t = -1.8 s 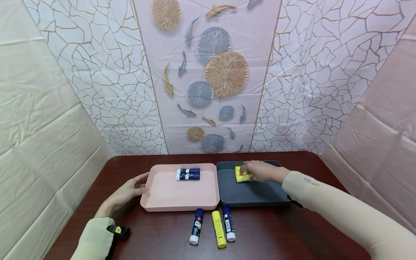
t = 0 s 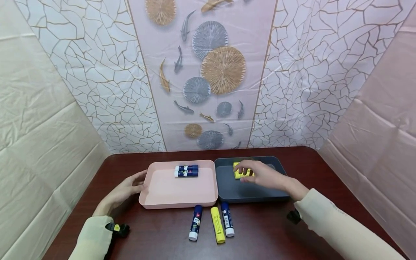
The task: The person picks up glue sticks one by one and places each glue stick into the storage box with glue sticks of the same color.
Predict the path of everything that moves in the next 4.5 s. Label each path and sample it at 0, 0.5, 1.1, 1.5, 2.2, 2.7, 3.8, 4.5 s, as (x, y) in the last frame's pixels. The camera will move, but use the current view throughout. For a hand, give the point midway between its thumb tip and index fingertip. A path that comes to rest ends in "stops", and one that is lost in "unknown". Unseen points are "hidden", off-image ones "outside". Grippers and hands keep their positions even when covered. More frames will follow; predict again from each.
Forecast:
right hand: (240, 175) (233, 191) (231, 208) (233, 215) (231, 219) stops

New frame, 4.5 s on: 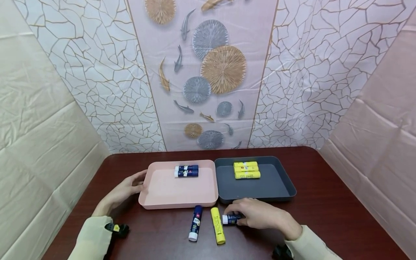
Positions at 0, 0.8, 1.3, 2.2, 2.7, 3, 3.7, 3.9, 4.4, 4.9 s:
blue glue stick with white end: (234, 219) (229, 207) (227, 202) (212, 178) (204, 171) (200, 169) (190, 169) (190, 169) (186, 170) (185, 173)
right hand: (234, 219) (228, 206) (226, 200) (212, 178) (205, 171) (202, 168) (193, 169) (192, 168) (187, 170) (186, 173)

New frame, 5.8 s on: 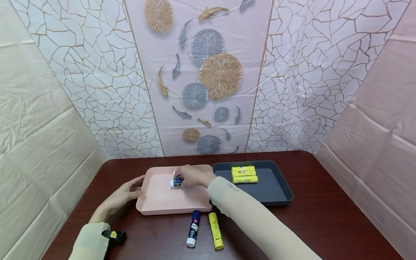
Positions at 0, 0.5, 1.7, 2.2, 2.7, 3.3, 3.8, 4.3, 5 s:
right hand: (183, 182) (182, 183) (187, 179) (196, 179) (206, 190) (216, 212) (219, 227) (219, 233) (219, 233)

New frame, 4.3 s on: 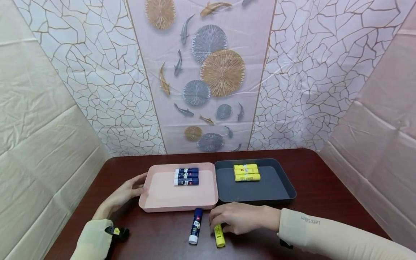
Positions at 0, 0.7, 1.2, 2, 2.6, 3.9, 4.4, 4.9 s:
yellow glue stick: (218, 232) (219, 232) (219, 231) (220, 221) (228, 204) (248, 183) stops
right hand: (221, 230) (221, 230) (221, 229) (221, 219) (228, 204) (250, 183) stops

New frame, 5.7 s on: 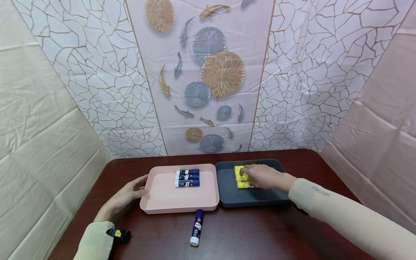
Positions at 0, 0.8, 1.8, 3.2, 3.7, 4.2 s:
yellow glue stick: (248, 184) (254, 189) stops
right hand: (248, 180) (245, 175) (217, 191) (196, 227) stops

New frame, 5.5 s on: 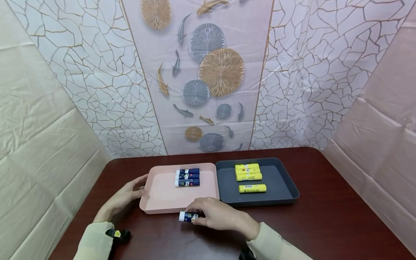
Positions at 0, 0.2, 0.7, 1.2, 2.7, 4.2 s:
blue glue stick with white end: (191, 217) (190, 213) (190, 201) (188, 190) (183, 186) (183, 188)
right hand: (192, 217) (192, 212) (191, 200) (190, 190) (187, 186) (185, 187)

